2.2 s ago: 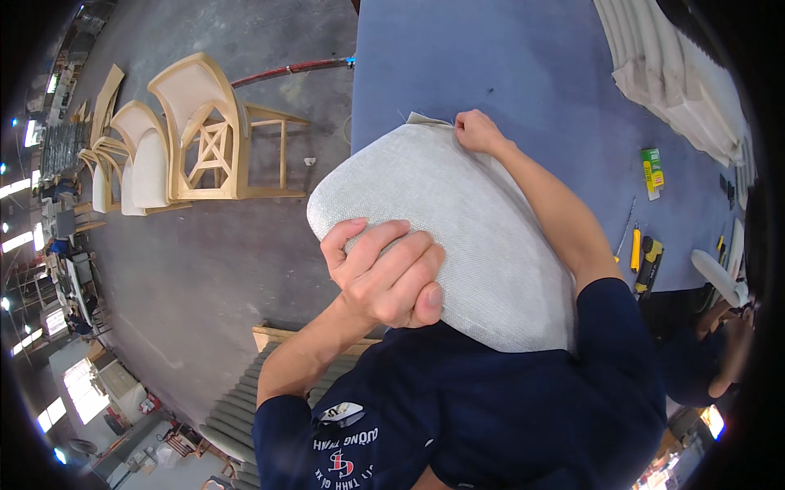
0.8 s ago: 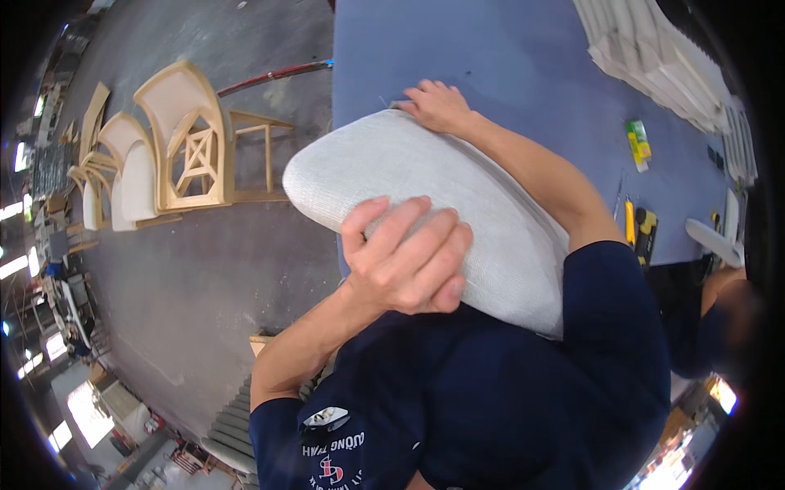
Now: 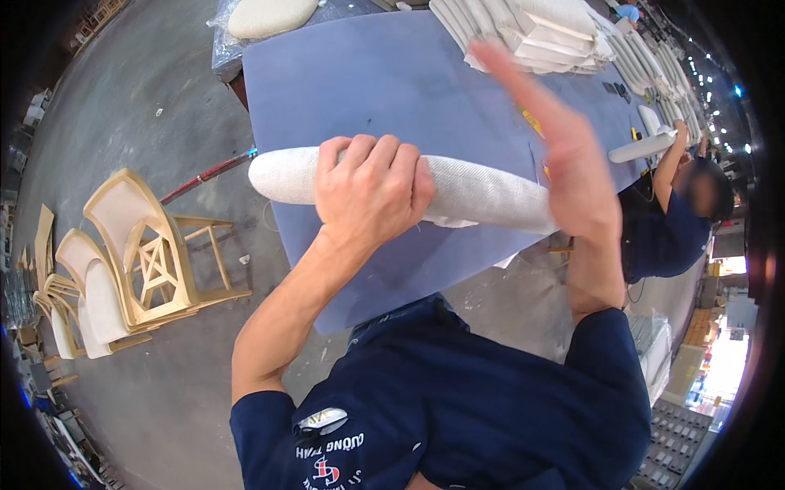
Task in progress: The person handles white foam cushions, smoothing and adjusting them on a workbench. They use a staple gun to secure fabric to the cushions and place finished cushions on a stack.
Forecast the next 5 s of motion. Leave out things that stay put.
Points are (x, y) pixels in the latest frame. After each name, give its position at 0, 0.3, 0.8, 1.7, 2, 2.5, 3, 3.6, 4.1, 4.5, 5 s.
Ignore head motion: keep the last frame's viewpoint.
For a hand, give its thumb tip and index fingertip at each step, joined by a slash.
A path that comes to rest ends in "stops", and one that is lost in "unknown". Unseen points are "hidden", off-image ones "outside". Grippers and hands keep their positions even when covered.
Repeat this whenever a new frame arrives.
light grey fabric-covered seat cushion: (417, 186) (421, 192) (391, 191) (378, 219) (376, 263) (349, 271) (342, 279) (352, 274) (367, 267) (359, 263) (347, 259)
left hand: (413, 162)/(406, 163) (419, 157)/(406, 160) (464, 206)/(459, 173) (281, 207)/(294, 186) (262, 257)/(243, 215) (256, 269)/(242, 231) (278, 299)/(268, 269) (243, 323)/(228, 296) (292, 346)/(267, 305) (326, 299)/(324, 264) (325, 284)/(318, 261)
right hand: (470, 159)/(458, 99) (487, 164)/(473, 121) (463, 198)/(467, 167) (415, 246)/(412, 175) (259, 263)/(258, 205) (245, 249)/(250, 233) (270, 248)/(259, 231) (276, 258)/(270, 238) (282, 248)/(280, 227) (280, 240)/(274, 229) (297, 243)/(277, 226)

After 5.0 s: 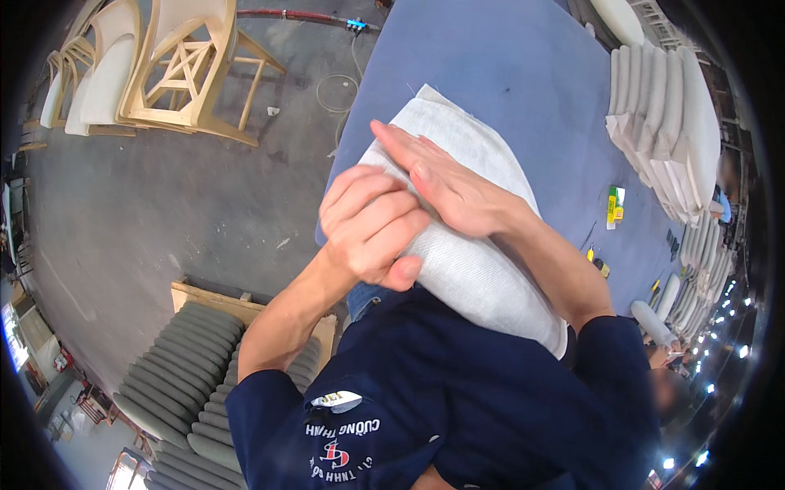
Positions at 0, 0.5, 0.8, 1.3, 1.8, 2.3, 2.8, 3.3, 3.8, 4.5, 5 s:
light grey fabric-covered seat cushion: (460, 239) (466, 222) (460, 203) (480, 192) (472, 191) (444, 212) (442, 225) (548, 193) (567, 200) (567, 242) (596, 224)
left hand: (431, 257)/(422, 213) (432, 253)/(425, 208) (440, 251)/(429, 204) (485, 220)/(450, 191) (476, 262)/(451, 208) (472, 227)/(459, 184) (370, 102)/(365, 104) (368, 27)/(409, 30) (414, 10)/(453, 22) (341, 77)/(400, 66) (484, 104)/(490, 88)
right hand: (418, 176)/(387, 129) (445, 114)/(450, 103) (445, 100)/(446, 99) (431, 102)/(450, 108) (429, 99)/(446, 103) (440, 103)/(447, 91) (561, 230)/(548, 216) (627, 263)/(614, 221) (638, 271)/(629, 228) (636, 303)/(633, 274) (666, 250)/(650, 224)

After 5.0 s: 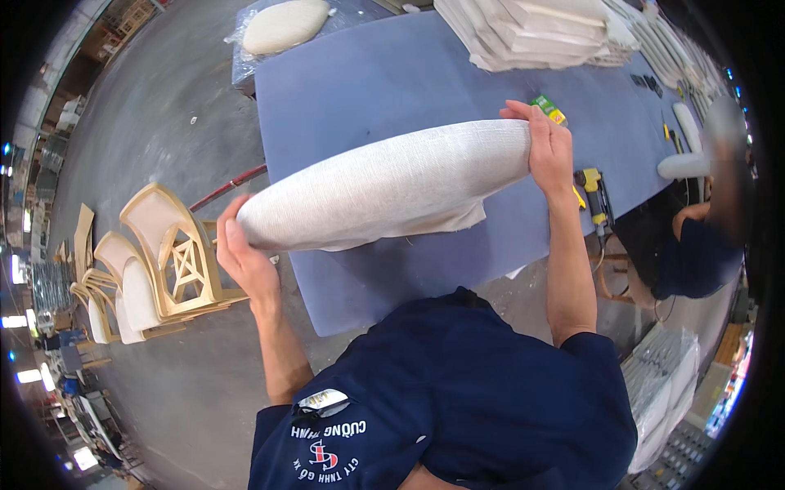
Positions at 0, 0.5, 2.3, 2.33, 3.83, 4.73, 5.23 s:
light grey fabric-covered seat cushion: (392, 184) (378, 190) (392, 223) (394, 232) (400, 295) (426, 252) (469, 202)
left hand: (229, 220)/(248, 197) (262, 186)/(268, 178) (262, 224)/(276, 217) (263, 232)/(277, 223) (467, 322)/(438, 254) (570, 294)/(544, 255) (275, 188)/(288, 165)
right hand: (536, 106)/(510, 105) (454, 61)/(428, 29) (336, 188)/(363, 146) (355, 178)/(380, 138) (572, 184)/(546, 180) (619, 235)/(593, 215) (619, 260)/(606, 191)

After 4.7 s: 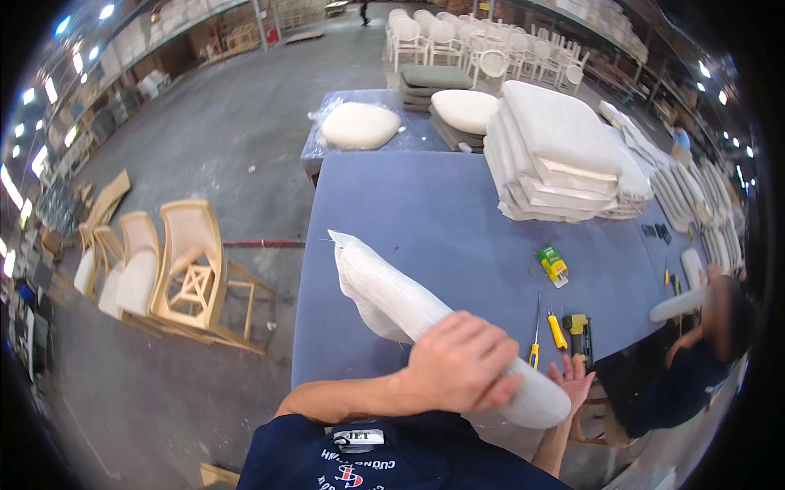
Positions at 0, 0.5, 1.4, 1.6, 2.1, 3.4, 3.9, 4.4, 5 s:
light grey fabric-covered seat cushion: (429, 325) (468, 315) (298, 357) (345, 368) (312, 361) (313, 361) (322, 361) (327, 370) (273, 383)
left hand: (521, 375)/(508, 348) (331, 254)/(345, 243) (260, 371)/(271, 354) (285, 390)/(296, 376) (283, 387)/(295, 374) (288, 386)/(295, 377) (286, 384)/(291, 375) (282, 382)/(291, 374) (186, 389)/(196, 370)
right hand: (594, 375)/(575, 357) (579, 380)/(583, 329) (341, 397)/(298, 308) (222, 369)/(247, 330) (274, 383)/(295, 380) (279, 388)/(288, 384) (280, 379)/(292, 376) (282, 374)/(292, 374) (281, 372)/(291, 371)

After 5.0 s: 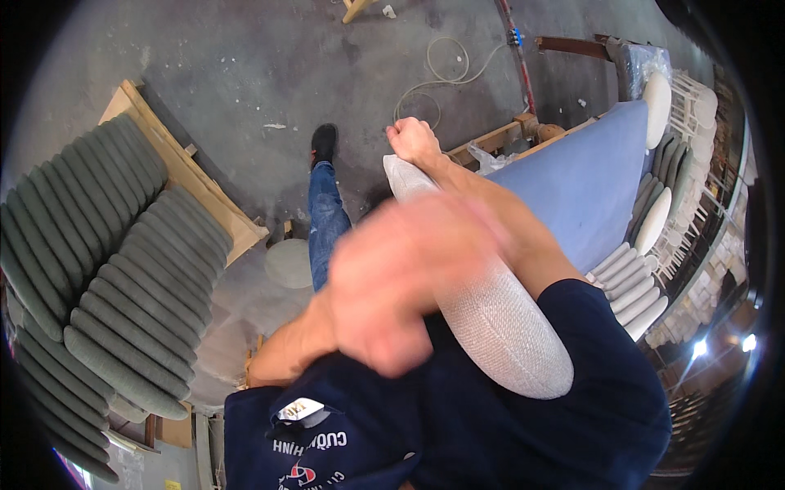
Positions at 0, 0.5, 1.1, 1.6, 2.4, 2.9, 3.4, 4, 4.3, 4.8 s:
light grey fabric-covered seat cushion: (478, 288) (474, 284) (493, 282) (497, 286) (492, 280) (480, 297) (479, 293) (527, 383) (491, 331) (497, 307)
left hand: (417, 289)/(467, 224) (407, 204)/(441, 198) (386, 170)/(417, 174) (391, 165)/(416, 167) (383, 167)/(396, 170) (425, 264)/(473, 235) (392, 165)/(418, 170) (435, 423)/(486, 346) (381, 384)/(445, 278) (313, 308)/(379, 172)
right hand: (389, 129)/(395, 136) (386, 129)/(393, 136) (389, 132)/(398, 140) (389, 130)/(399, 139) (385, 132)/(393, 140) (381, 135)/(388, 143) (380, 138)/(386, 145) (502, 154)/(498, 135) (587, 275)/(583, 260) (543, 310)/(531, 289)

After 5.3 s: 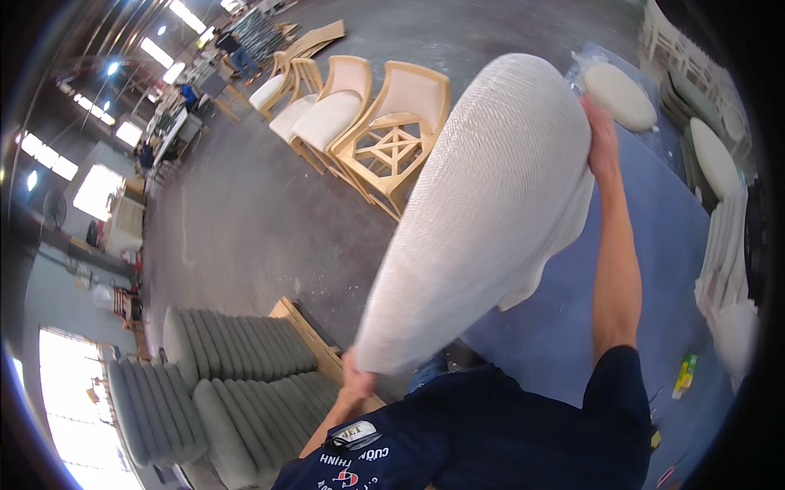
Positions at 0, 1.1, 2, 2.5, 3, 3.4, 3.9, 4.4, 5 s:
light grey fabric-covered seat cushion: (478, 214) (470, 309) (541, 307) (561, 357) (558, 330) (567, 328) (568, 334) (585, 331) (591, 326)
left hand: (370, 359)/(376, 327) (475, 439)/(530, 376) (428, 198)/(462, 194) (531, 270)/(546, 274) (506, 236)/(530, 245) (515, 242)/(538, 237) (528, 230)/(543, 230) (556, 257)/(532, 204) (573, 309)/(554, 220)
right hand: (584, 102)/(563, 115) (505, 234)/(459, 219) (558, 299)/(543, 311) (579, 229)/(540, 222) (527, 202)/(517, 215) (538, 197)/(527, 174) (595, 210)/(582, 172) (628, 219)/(592, 204) (598, 242)/(592, 192)

